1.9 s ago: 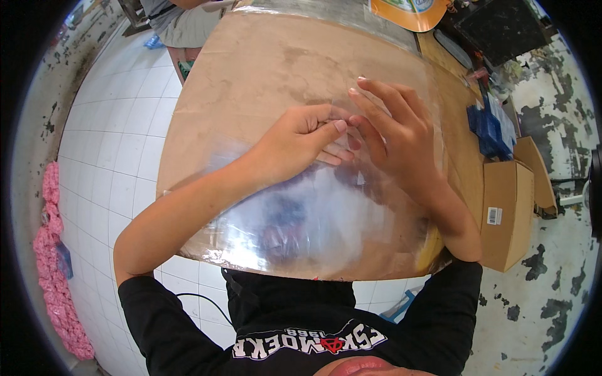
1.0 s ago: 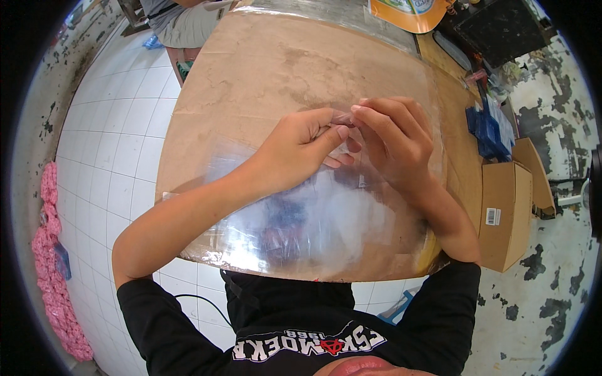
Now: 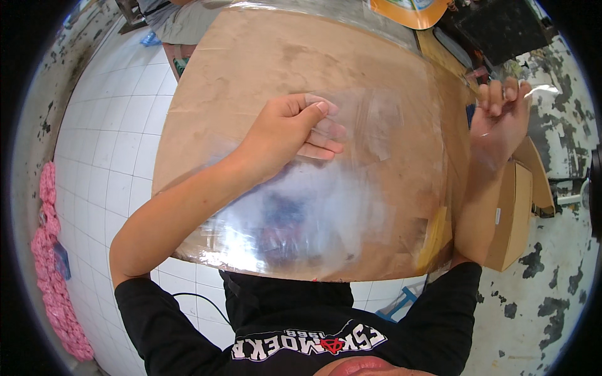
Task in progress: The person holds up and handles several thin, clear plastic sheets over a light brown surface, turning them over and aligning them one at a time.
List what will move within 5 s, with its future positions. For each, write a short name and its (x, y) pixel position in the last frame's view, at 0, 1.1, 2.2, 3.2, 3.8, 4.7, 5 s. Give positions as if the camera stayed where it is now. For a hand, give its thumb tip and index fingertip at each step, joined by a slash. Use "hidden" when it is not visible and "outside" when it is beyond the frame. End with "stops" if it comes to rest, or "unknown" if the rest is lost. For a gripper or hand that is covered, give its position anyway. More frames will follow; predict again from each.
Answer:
clear plastic sheet: (357, 124) (369, 144) (274, 98) (268, 74) stops
left hand: (325, 103)/(333, 114) (343, 132)/(344, 129) (224, 77)/(223, 98) (220, 55)/(218, 75) (213, 61)/(214, 75) stops
right hand: (521, 94)/(512, 94) (512, 74)/(500, 65) (321, 65)/(329, 80) (320, 52)/(320, 66) stops

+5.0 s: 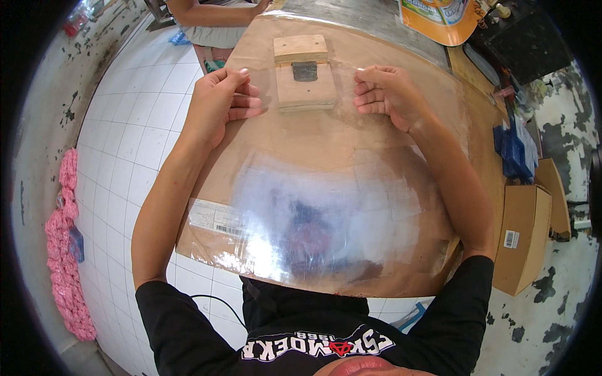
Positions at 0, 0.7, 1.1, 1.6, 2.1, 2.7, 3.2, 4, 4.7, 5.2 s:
clear plastic sheet: hidden hidden hidden hidden hidden (389, 184) (403, 178) (408, 191) stops
left hand: (248, 70)/(249, 82) (247, 69)/(249, 81) (249, 69)/(249, 81) (248, 69)/(249, 81) (235, 66)/(235, 74) (384, 166)/(376, 157) (392, 165)/(392, 140) (382, 186)/(398, 153) (384, 190)/(402, 150) (385, 194)/(401, 155)
right hand: (360, 71)/(358, 81) (361, 69)/(358, 80) (363, 70)/(359, 81) (364, 71)/(360, 81) (382, 58)/(377, 66) (408, 191)/(406, 143) (430, 164)/(432, 154) (395, 174)/(402, 144) (399, 173)/(409, 153) (402, 175)/(410, 161)

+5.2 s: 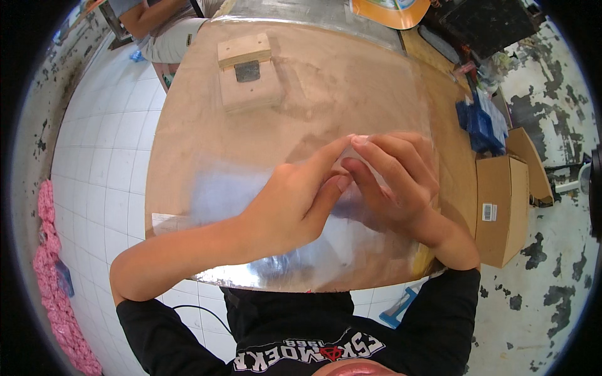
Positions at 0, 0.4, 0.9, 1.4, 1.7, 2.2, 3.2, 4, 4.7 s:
clear plastic sheet: (365, 177) (364, 180) (363, 181) (365, 183) (364, 184) (363, 184) (363, 186) (363, 187) (363, 209)
left hand: (339, 182)/(351, 140) (342, 178)/(352, 147) (345, 180)/(352, 147) (338, 178)/(356, 145) (338, 182)/(355, 150) (345, 182)/(354, 152) (348, 186)/(355, 155) (345, 185)/(355, 154) (363, 190)/(374, 194)
right hand: (355, 160)/(360, 144) (357, 160)/(362, 146) (357, 161)/(360, 148) (360, 162)/(366, 149) (362, 163)/(362, 151) (364, 165)/(360, 152) (361, 169)/(358, 155) (358, 172)/(359, 161) (364, 184)/(377, 179)

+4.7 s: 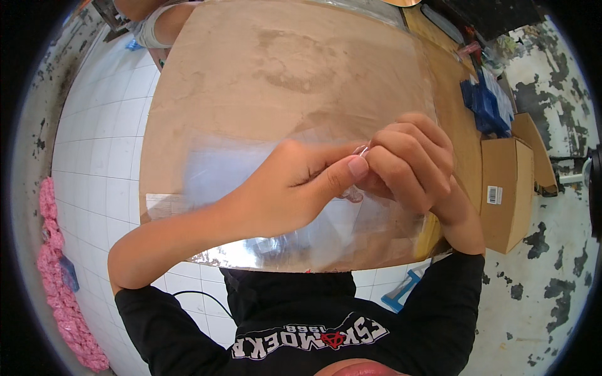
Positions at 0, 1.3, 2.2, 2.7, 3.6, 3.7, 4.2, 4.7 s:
clear plastic sheet: (362, 183) (271, 139) (339, 136) (338, 147) (342, 155) stops
left hand: (361, 161)/(374, 168) (286, 58)/(302, 71) (321, 112)/(344, 96) (323, 118)/(344, 110) (331, 131)/(344, 119) (333, 131)/(344, 118) (329, 132)/(341, 112) (331, 139)/(339, 113)
right hand: (363, 156)/(377, 150) (262, 195)/(252, 200) (347, 121)/(347, 87) (352, 125)/(350, 92) (355, 122)/(352, 99) (354, 124)/(351, 100) (348, 126)/(350, 104) (347, 129)/(346, 113)

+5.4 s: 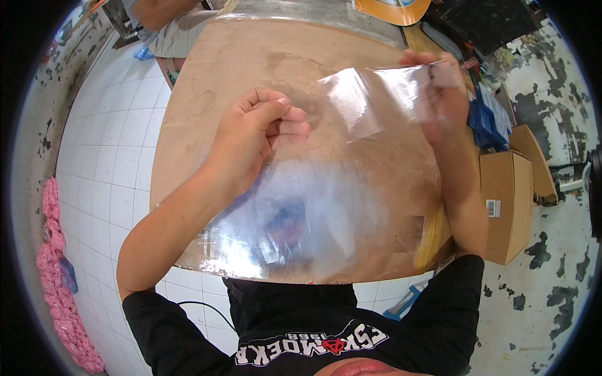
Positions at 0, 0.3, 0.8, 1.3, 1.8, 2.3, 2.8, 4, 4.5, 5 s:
clear plastic sheet: (306, 127) (312, 127) (300, 190) (323, 183) (278, 108) (258, 91) (257, 85) stops
glossy clear backing film: (388, 98) (511, 118) hidden hidden hidden hidden hidden hidden hidden hidden
left hand: (285, 100)/(286, 102) (293, 101)/(292, 101) (282, 170)/(277, 156) (336, 196)/(331, 142) (225, 100)/(225, 109) (211, 84)/(214, 102) (205, 80)/(215, 96) (203, 78)/(205, 89) stops
right hand: (443, 62)/(430, 62) (522, 86)/(517, 87) (496, 62)/(492, 60) (338, 173)/(345, 148) (327, 71)/(325, 81) (301, 56)/(305, 63) (301, 54)/(305, 59) (308, 51)/(312, 48) stops

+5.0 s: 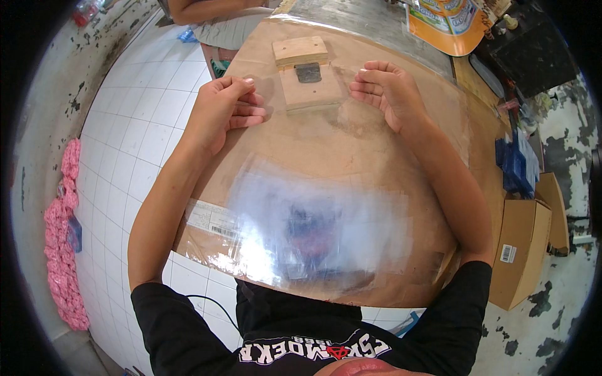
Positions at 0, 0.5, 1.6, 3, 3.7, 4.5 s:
clear plastic sheet: hidden hidden hidden hidden (369, 224) (379, 189)
left hand: (252, 80)/(254, 92) (253, 79)/(253, 91) (251, 78)/(252, 90) (308, 206)/(302, 203) (354, 239)/(348, 228) (358, 185)/(358, 170)
right hand: (363, 71)/(365, 67) (363, 71)/(365, 67) (364, 70)/(366, 68) (412, 120)/(406, 114) (382, 227)/(391, 193) (402, 202)/(400, 167)

